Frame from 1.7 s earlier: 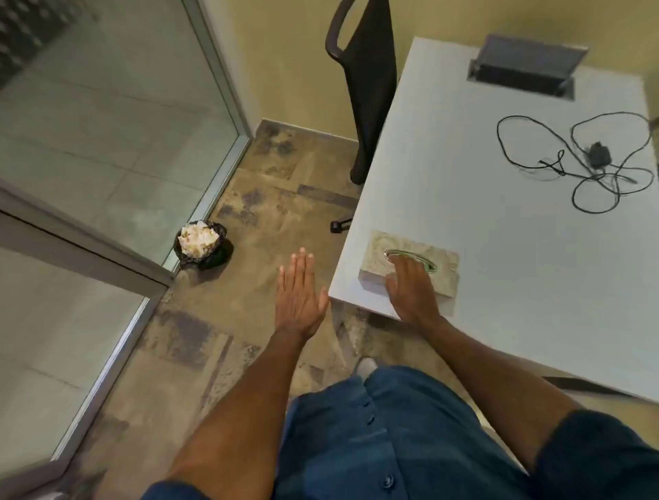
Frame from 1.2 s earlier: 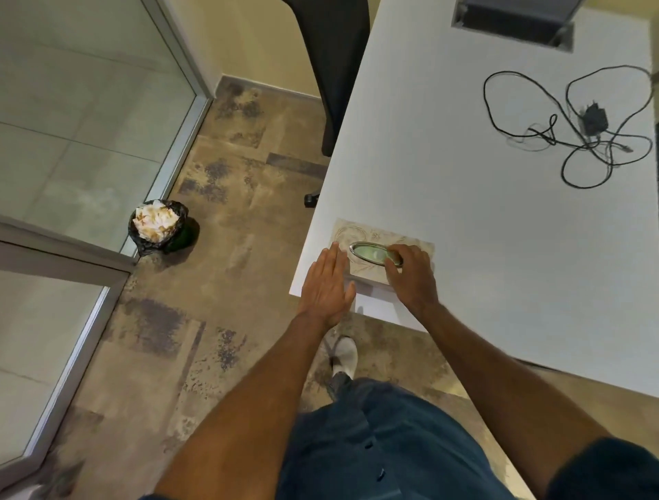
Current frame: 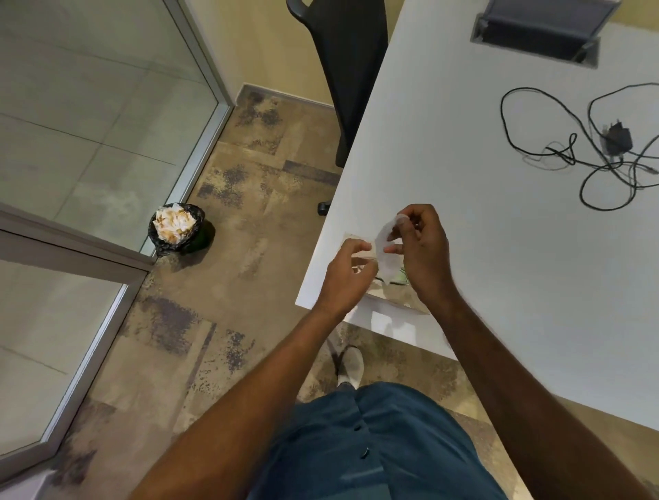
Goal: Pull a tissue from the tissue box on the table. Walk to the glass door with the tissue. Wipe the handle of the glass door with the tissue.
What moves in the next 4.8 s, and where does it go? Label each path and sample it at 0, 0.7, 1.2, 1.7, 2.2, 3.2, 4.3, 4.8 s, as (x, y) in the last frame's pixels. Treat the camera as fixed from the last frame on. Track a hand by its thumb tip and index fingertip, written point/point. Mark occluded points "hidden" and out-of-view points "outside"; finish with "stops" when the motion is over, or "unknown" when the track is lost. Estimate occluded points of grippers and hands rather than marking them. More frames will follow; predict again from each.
white paper tissue: (388, 247) (143, 223) outside outside outside outside outside outside
left hand: (374, 261)/(371, 252) (120, 232)/(127, 233) outside outside outside outside outside outside
right hand: (400, 217)/(396, 217) (172, 188)/(164, 191) outside outside outside outside outside outside

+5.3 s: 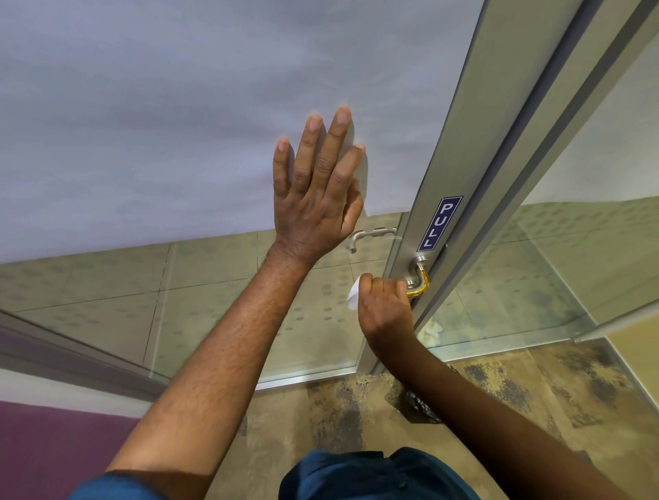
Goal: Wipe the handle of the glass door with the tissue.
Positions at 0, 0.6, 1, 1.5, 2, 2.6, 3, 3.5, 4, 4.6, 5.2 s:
white paper tissue: (354, 295) (378, 302) (358, 289) (382, 294) (385, 300) (387, 294) (385, 285) (368, 288) (348, 292) (410, 290) (429, 290)
right hand: (373, 289)/(377, 286) (397, 302)/(390, 294) (356, 289)/(371, 295) (391, 294)/(396, 292) (377, 301)/(394, 292) (397, 291)/(401, 295) (410, 318)/(401, 289) (379, 302)/(380, 295) (358, 290)/(362, 279) (413, 297)/(413, 278) (440, 292)/(440, 285)

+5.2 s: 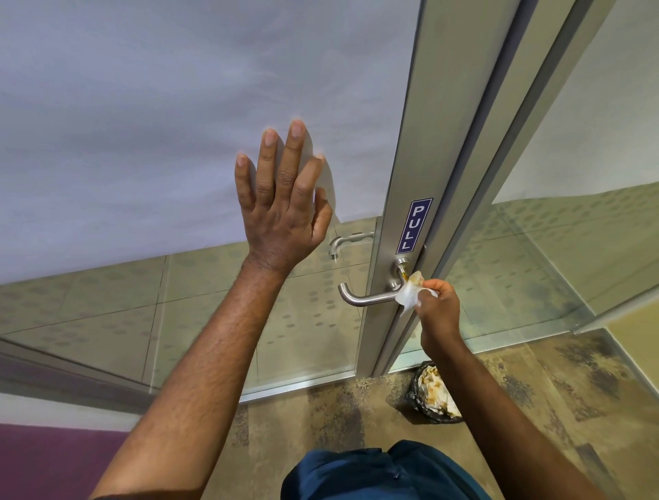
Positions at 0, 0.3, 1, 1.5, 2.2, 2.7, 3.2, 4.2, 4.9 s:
white paper tissue: (411, 292) (398, 283) (400, 279) (396, 281) (398, 279) (406, 276) (397, 287) (381, 303) (333, 283)
right hand: (422, 294)/(421, 286) (405, 276)/(401, 279) (403, 270)/(391, 275) (393, 279)/(383, 278) (401, 279)/(398, 283) (400, 276)/(397, 276) (403, 286)/(400, 278) (389, 298)/(393, 290) (345, 289)/(349, 293)

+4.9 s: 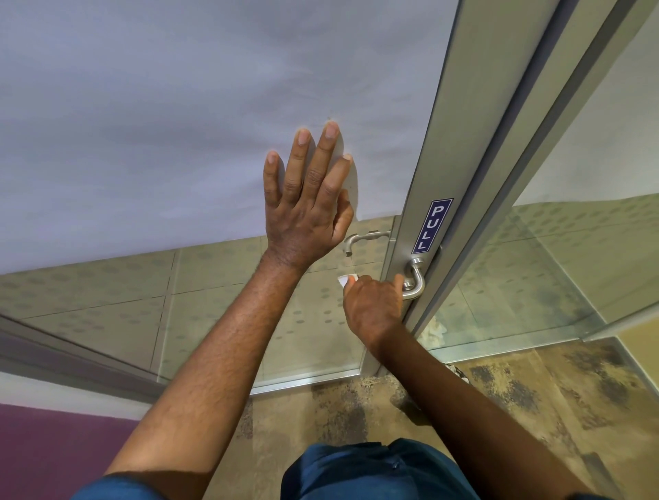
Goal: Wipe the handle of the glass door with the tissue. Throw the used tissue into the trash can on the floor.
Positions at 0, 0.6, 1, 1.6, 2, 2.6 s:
white paper tissue: (347, 280) (351, 294) (384, 291) (416, 279) (416, 300) (508, 357)
left hand: (332, 187)/(335, 153) (334, 189)/(336, 153) (336, 191)/(339, 155) (333, 191)/(341, 160) (339, 194)/(342, 160) (472, 334)/(476, 314)
right hand: (359, 287)/(363, 290) (360, 295)/(358, 278) (398, 310)/(395, 288) (426, 279)/(415, 279) (422, 307)/(414, 300) (520, 376)/(513, 359)

